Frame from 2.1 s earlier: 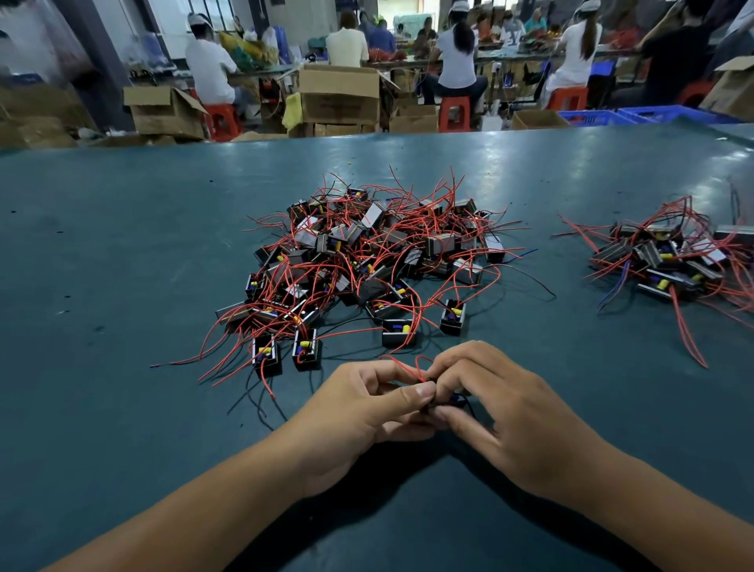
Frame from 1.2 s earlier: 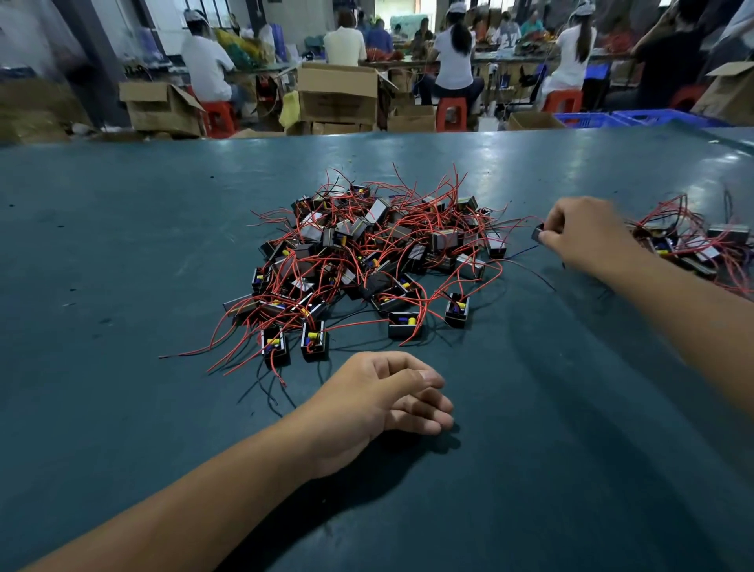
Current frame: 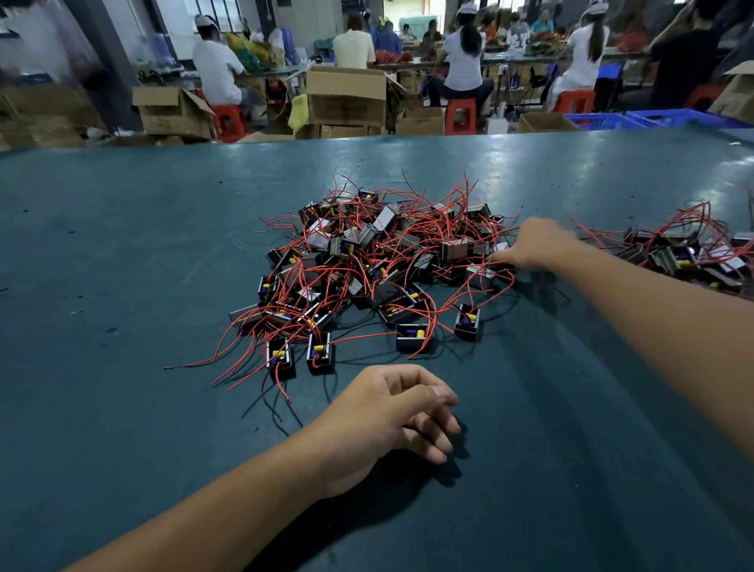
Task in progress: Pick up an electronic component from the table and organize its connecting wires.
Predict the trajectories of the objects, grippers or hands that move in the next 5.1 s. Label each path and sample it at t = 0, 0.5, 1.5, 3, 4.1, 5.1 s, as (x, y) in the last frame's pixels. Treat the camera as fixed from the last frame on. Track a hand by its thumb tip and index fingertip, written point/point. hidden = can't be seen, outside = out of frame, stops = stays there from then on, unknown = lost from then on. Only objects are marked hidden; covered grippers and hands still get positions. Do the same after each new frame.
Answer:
black and silver wired component: hidden (500, 161) (414, 375) (425, 382) hidden (559, 266)
black component with red wires: (468, 323) (468, 323) (468, 323) (468, 323) (468, 323) (429, 446)
left hand: (450, 393)/(454, 405) (449, 394)/(452, 404) (419, 357)/(418, 371) (436, 401)/(427, 373) (446, 413)/(448, 385) (376, 328)/(383, 324)
right hand: (482, 255)/(529, 257) (492, 159)/(513, 151) (475, 345)/(475, 325) (456, 374)/(448, 357) (527, 228)/(518, 225) (449, 453)/(410, 398)

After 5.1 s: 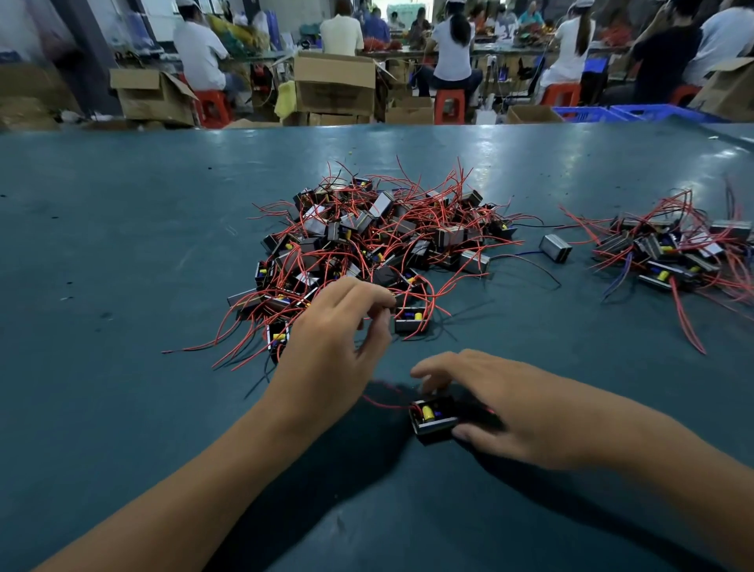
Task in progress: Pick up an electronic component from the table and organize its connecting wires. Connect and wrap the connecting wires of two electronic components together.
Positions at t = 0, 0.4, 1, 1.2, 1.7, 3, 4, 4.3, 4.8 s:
black component with red wires: (434, 419) (437, 418) (396, 403) (396, 403) (397, 405) (400, 405) (395, 398) (386, 407) (364, 393)
black component with red wires: (411, 321) (410, 320) (454, 209) (513, 169) (498, 380) (495, 389) (495, 383) (511, 372) (490, 371)
left hand: (381, 309)/(387, 305) (438, 405)/(436, 387) (400, 364)/(413, 345) (400, 366)/(420, 355) (407, 393)/(420, 390) (410, 389)/(407, 374) (427, 407)/(422, 400) (412, 424)/(412, 413) (394, 375)/(388, 368)
right hand: (451, 426)/(413, 376) (412, 321)/(412, 303) (447, 213)/(461, 209) (500, 180)/(518, 174) (482, 393)/(492, 369) (444, 414)/(441, 343) (493, 350)/(466, 354) (477, 359)/(457, 352) (458, 368)/(455, 365)

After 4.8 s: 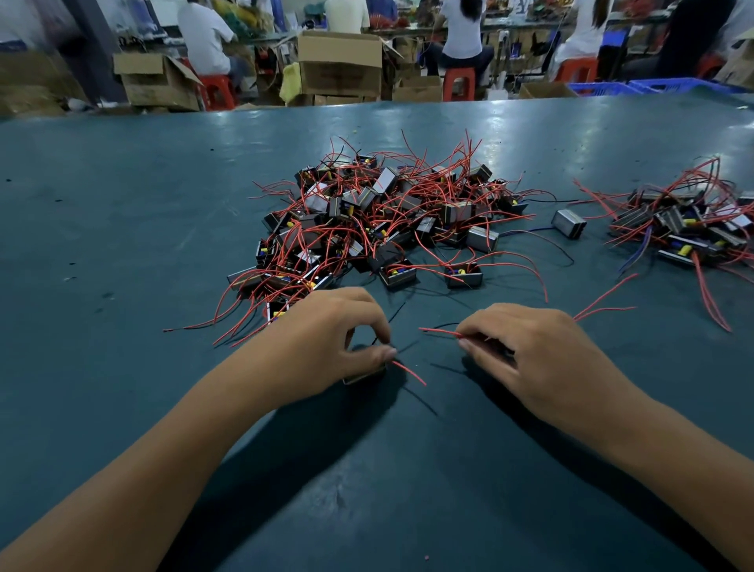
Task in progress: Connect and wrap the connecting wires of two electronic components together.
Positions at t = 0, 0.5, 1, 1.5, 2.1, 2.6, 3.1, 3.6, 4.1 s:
black component with red wires: (365, 369) (382, 356) hidden hidden hidden (414, 386) (409, 386) (414, 387) (407, 388)
left hand: (396, 351)/(391, 344) (413, 365)/(421, 350) (422, 343)/(413, 344) (423, 329)/(418, 330) (435, 332)/(430, 338) (437, 333)/(433, 342) (435, 332)/(431, 342) (440, 335)/(436, 343) (436, 324)/(435, 326)
right hand: (463, 343)/(460, 341) (448, 338)/(443, 331) (456, 329)/(450, 337) (451, 329)/(438, 330) (445, 328)/(441, 332) (445, 326)/(442, 325) (448, 325)/(440, 329) (449, 333)/(443, 336) (443, 334)/(440, 339)

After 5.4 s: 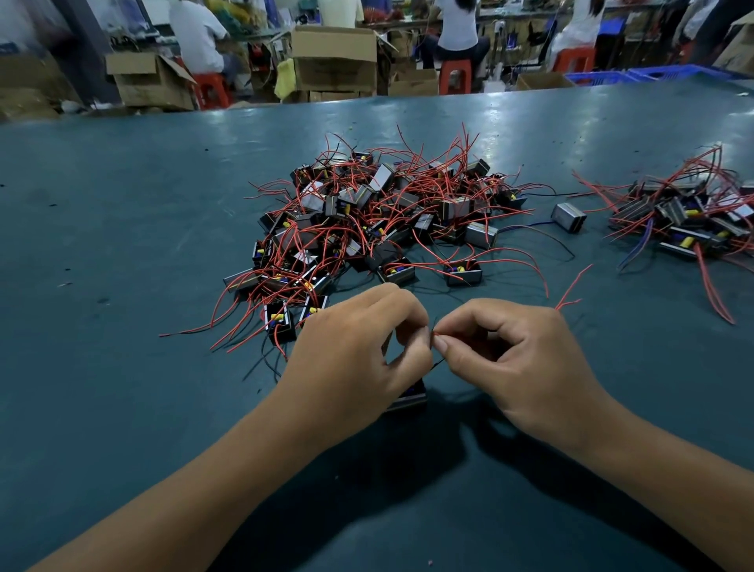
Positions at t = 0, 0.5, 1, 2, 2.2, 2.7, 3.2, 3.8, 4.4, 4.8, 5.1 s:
left hand: (427, 324)/(421, 334) (431, 333)/(428, 320) (412, 323)/(412, 325) (420, 335)/(423, 341) (412, 327)/(410, 335) (431, 327)/(431, 350) (412, 334)/(415, 347) (402, 317)/(428, 324) (399, 320)/(438, 324) (401, 321)/(428, 331) (404, 323)/(420, 333)
right hand: (436, 340)/(434, 349) (440, 338)/(441, 346) (436, 341)/(436, 347) (436, 344)/(437, 349) (436, 346)/(437, 353) (435, 348)/(434, 352) (436, 347)/(439, 356) (437, 362)/(433, 365) (434, 360)/(436, 367) (435, 367)/(429, 369) (430, 370)/(430, 369)

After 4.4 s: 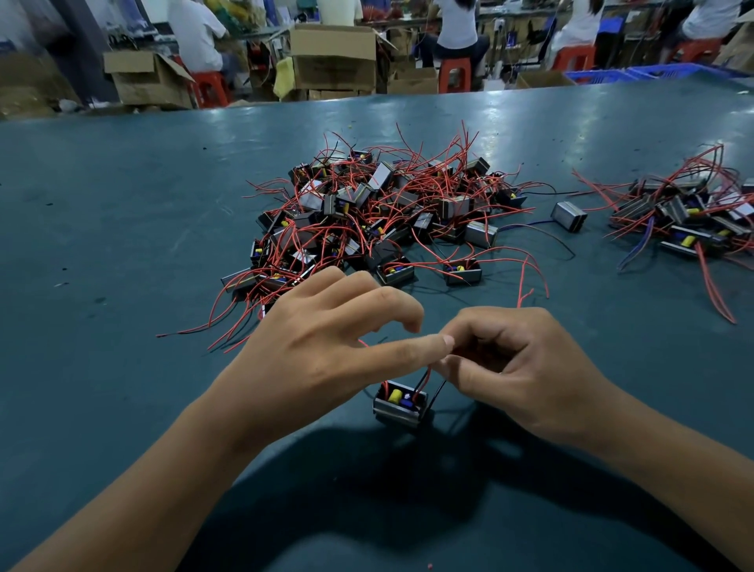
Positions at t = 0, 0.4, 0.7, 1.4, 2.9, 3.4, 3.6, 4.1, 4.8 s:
left hand: (399, 320)/(439, 324) (401, 321)/(429, 331) (404, 322)/(420, 333) (431, 340)/(419, 347) (423, 339)/(419, 338) (432, 337)/(423, 360) (428, 335)/(417, 362) (418, 337)/(428, 334) (425, 337)/(419, 339)
right hand: (435, 360)/(436, 368) (435, 367)/(430, 369) (431, 370)/(431, 369) (436, 363)/(436, 365) (435, 358)/(435, 362) (438, 354)/(438, 355) (436, 354)/(438, 357) (438, 341)/(441, 349) (435, 357)/(435, 360)

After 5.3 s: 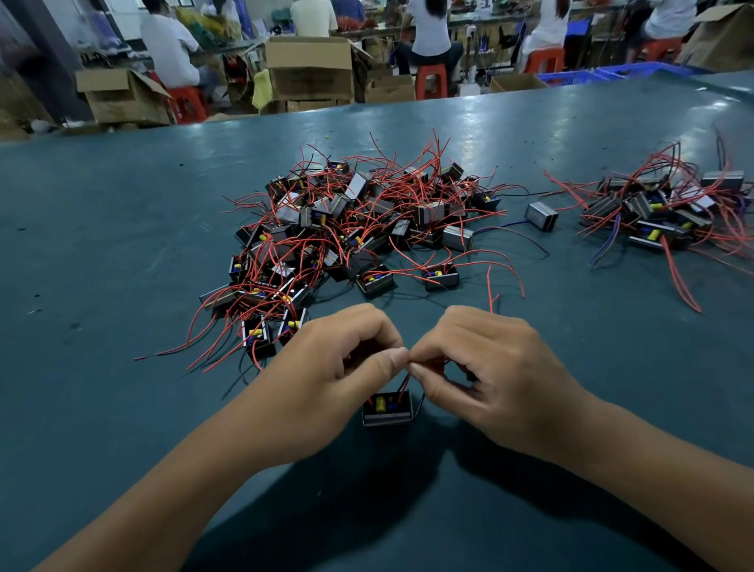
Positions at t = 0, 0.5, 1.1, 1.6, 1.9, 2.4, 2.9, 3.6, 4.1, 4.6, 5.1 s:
black component with red wires: (386, 408) (389, 405) (392, 403) (389, 401) (371, 402) (375, 405) (370, 405) (374, 403) (381, 404) stops
black component with red wires: hidden hidden hidden hidden hidden (487, 376) (472, 354) (491, 390) hidden hidden hidden
left hand: (408, 351)/(398, 371) (406, 352)/(416, 350) (409, 352)/(431, 326) (412, 356)/(409, 358) (401, 364)/(394, 366) (409, 374)/(408, 356) (397, 353)/(388, 363) (394, 336)/(390, 358) (403, 336)/(401, 355) (406, 341)/(407, 353) (408, 344)/(408, 355)
right hand: (413, 351)/(418, 354) (418, 344)/(424, 353) (424, 339)/(427, 346) (415, 338)/(418, 346) (414, 347)/(419, 349) (451, 333)/(449, 327) (430, 361)/(426, 358) (430, 320)/(409, 330) (419, 329)/(417, 334) (416, 329)/(415, 333) (411, 336)/(411, 341)

